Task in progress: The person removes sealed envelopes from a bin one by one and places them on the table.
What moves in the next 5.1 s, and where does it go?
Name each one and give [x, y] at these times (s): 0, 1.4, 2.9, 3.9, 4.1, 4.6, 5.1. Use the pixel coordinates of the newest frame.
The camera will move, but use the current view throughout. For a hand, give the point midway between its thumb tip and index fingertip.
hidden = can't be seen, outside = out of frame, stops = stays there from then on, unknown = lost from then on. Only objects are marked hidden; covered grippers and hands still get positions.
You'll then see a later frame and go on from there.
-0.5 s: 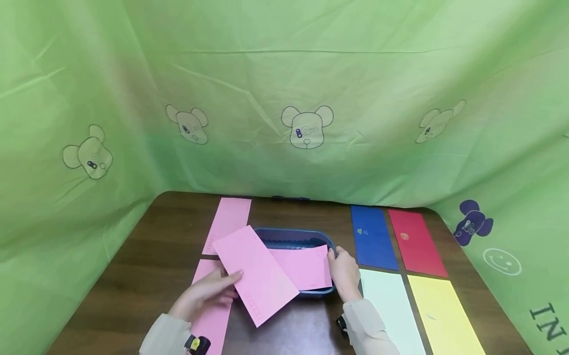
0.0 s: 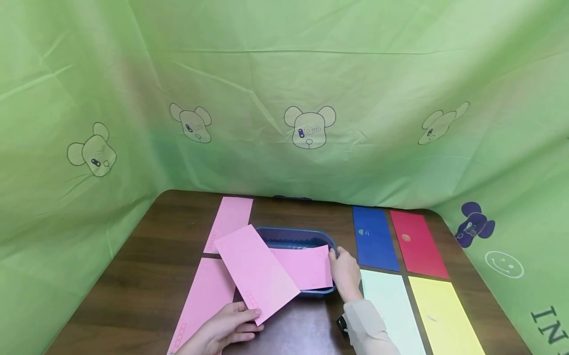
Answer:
pink envelope: [256, 273] [183, 234] [189, 225] stops
left hand: [265, 316] [161, 258] [178, 254] [182, 251] [182, 251] unknown

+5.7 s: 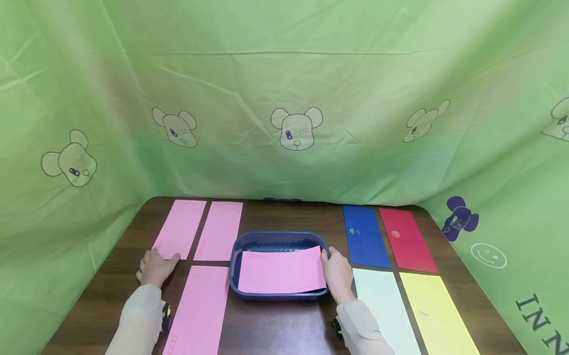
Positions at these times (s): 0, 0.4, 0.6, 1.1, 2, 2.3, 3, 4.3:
left hand: [169, 255] [193, 240] [224, 231] [256, 261] [260, 269] [259, 268] [259, 258] unknown

